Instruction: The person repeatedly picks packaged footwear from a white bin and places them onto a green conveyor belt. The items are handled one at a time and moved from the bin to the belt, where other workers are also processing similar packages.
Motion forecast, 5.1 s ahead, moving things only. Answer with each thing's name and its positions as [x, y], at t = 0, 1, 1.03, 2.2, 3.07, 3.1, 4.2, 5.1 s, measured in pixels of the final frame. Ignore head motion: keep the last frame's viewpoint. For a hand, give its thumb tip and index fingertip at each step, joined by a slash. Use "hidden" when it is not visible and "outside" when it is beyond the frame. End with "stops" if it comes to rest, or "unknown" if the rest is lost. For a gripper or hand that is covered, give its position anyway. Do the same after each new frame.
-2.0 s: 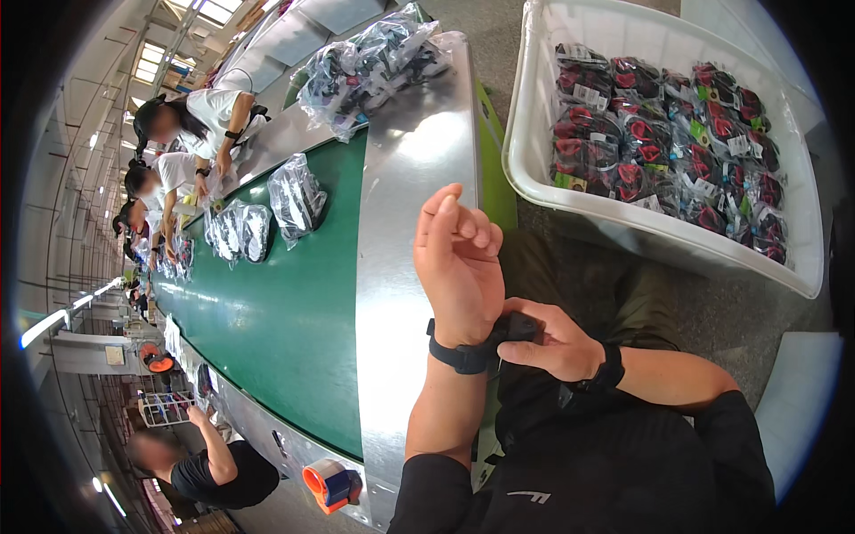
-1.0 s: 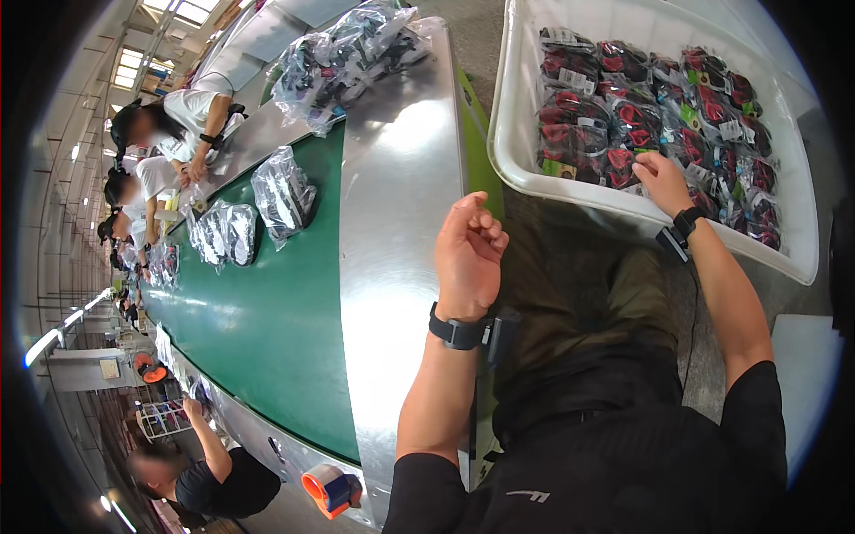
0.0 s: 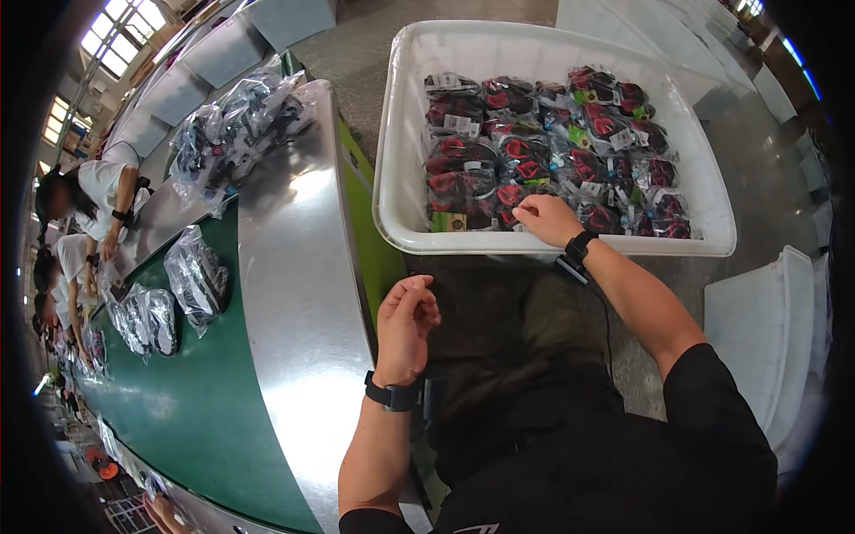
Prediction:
bagged black and red shoes: [196, 276] [196, 276] [196, 276] [264, 335] [459, 316] [466, 314] hidden hidden
bagged black and red shoes: [158, 320] [158, 320] [158, 320] [158, 320] [158, 320] [158, 320] [158, 320] [192, 303]
left hand: [417, 283]/[427, 278] [242, 291]/[246, 281] [226, 291]/[228, 283] [228, 375]/[230, 356] [372, 364]/[360, 317] [379, 362]/[368, 316] [298, 360]/[299, 346] [241, 316]/[213, 307]
right hand: [515, 211]/[521, 216] [519, 215]/[526, 220] [519, 216]/[526, 221] [515, 213]/[520, 217] [460, 323]/[449, 262] [469, 316]/[458, 257] [575, 239]/[577, 227] [577, 232]/[580, 225]

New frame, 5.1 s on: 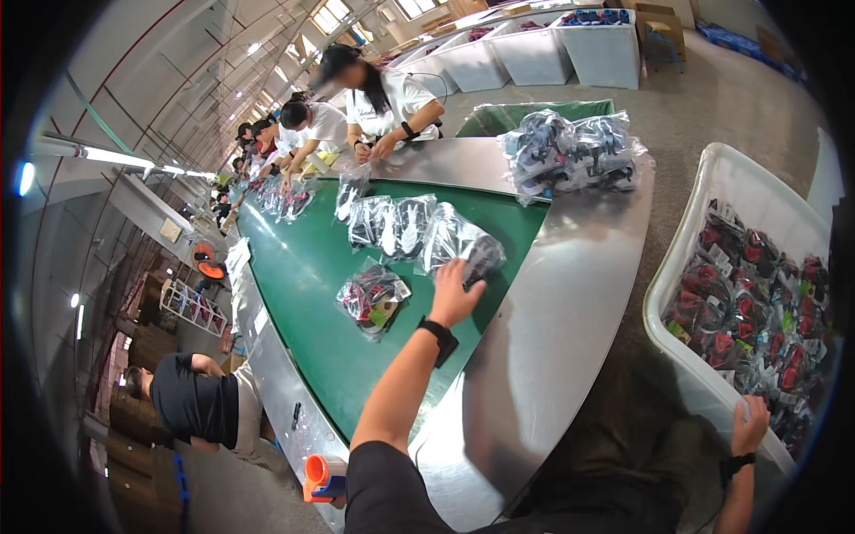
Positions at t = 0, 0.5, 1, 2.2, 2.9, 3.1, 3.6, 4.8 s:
bagged black and red shoes: [462, 248] [468, 310] [518, 320] [788, 408] hidden hidden hidden hidden
bagged black and red shoes with green tag: [373, 296] [373, 296] [373, 296] [373, 296] [373, 296] [399, 308] [412, 310] [611, 410]
left hand: [481, 286]/[461, 261] [427, 311]/[466, 307] [447, 327]/[479, 317] [529, 385]/[546, 364] [453, 341]/[447, 328] [394, 318]/[379, 308] [366, 311]/[373, 319] [556, 405]/[564, 378]
right hand: [743, 405]/[748, 401] [741, 404]/[746, 399] [737, 405]/[740, 397] [787, 439]/[794, 440] [744, 409]/[749, 401] [743, 410]/[748, 401] [742, 410]/[748, 402] [637, 411]/[629, 386]

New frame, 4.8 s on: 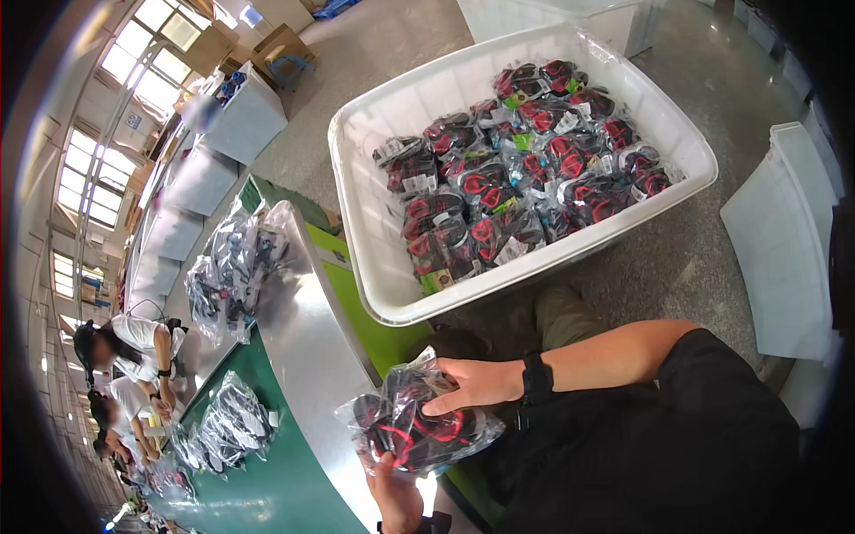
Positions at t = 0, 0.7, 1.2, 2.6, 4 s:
bagged black and red shoes with green tag: [418, 418] [482, 182] hidden hidden hidden
bagged black and red shoes: [242, 417] [242, 417] [242, 417] [319, 429] [447, 185]
left hand: [383, 457]/[372, 431] [383, 468]/[374, 449] [312, 441]/[306, 434] [307, 462]/[296, 449] [376, 456]/[377, 437]
right hand: [425, 406]/[416, 384] [481, 154]/[477, 165] [506, 251]/[503, 246] [494, 257]/[499, 254] [488, 166]/[480, 170]

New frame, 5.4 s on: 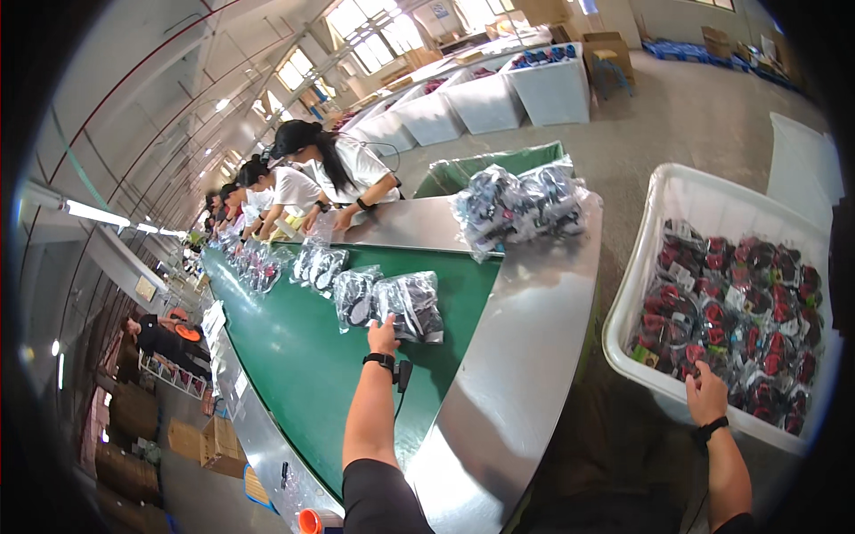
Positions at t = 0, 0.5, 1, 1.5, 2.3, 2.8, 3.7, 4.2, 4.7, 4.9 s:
bagged black and red shoes: [407, 307] [432, 308] [495, 398] [526, 402] [715, 338] [750, 339] hidden hidden hidden hidden
bagged black and red shoes: [355, 296] [355, 296] [355, 296] [355, 296] [355, 296] [355, 296] [355, 296] [389, 305] [396, 308] [401, 308]
left hand: [393, 314]/[374, 319] [439, 341]/[419, 335] [453, 391]/[441, 371] [495, 401]/[490, 373] [529, 426]/[530, 395] [499, 418]/[507, 405] [420, 344]/[416, 339] [381, 313]/[362, 314] [389, 318]/[364, 317] [395, 319]/[373, 317]
right hand: [692, 378]/[699, 363] [694, 377]/[705, 354] [691, 376]/[701, 354] [672, 381]/[673, 373] [744, 331]/[736, 325] [708, 391]/[712, 380] [711, 382]/[711, 384] stops

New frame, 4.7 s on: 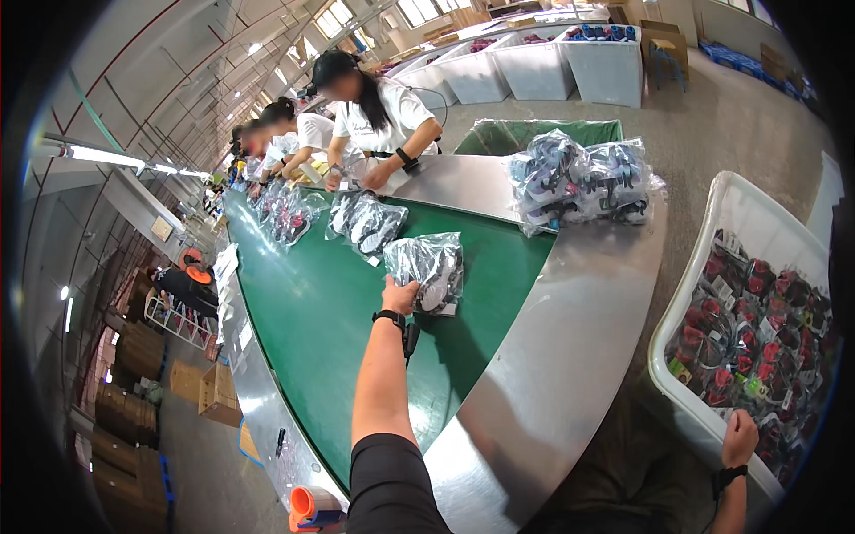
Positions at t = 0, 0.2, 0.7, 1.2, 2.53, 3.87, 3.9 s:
bagged black and red shoes: [426, 272] [431, 273] [446, 296] [503, 361] [634, 452] [765, 404] [765, 404]
left hand: [416, 283]/[388, 278] [423, 284]/[397, 278] [450, 332]/[426, 312] [463, 361]/[446, 339] [637, 495]/[623, 409] [553, 435]/[563, 418] [552, 436]/[563, 420]
right hand: [738, 416]/[737, 417] [737, 415]/[736, 417] [736, 411]/[735, 414] [731, 411]/[730, 414] [692, 458]/[678, 436] [738, 415]/[739, 410] [740, 411]/[739, 409]

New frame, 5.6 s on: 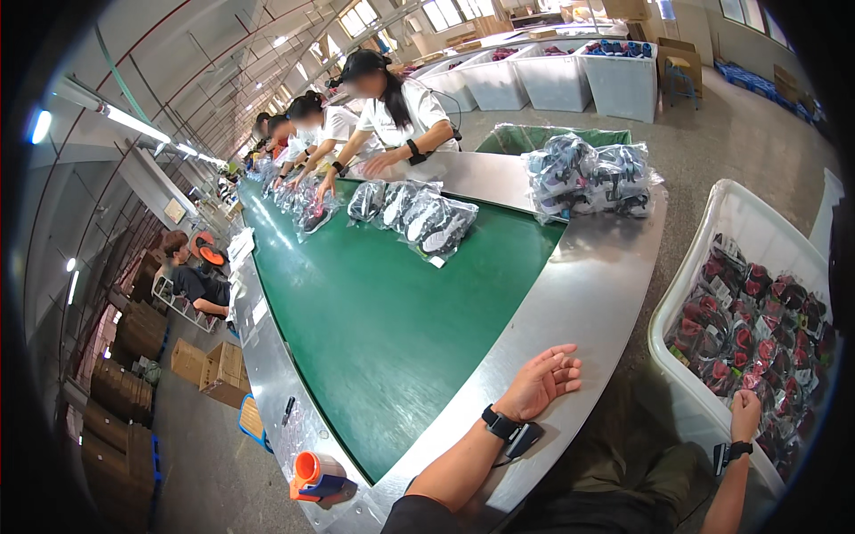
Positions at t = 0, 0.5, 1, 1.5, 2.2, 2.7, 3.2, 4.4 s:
right hand: [739, 395]/[739, 397] [739, 395]/[739, 397] [739, 395]/[739, 397] [739, 395]/[740, 397] [738, 396]/[739, 398] [738, 396]/[739, 398] [738, 397]/[739, 397] [724, 394]/[722, 401]

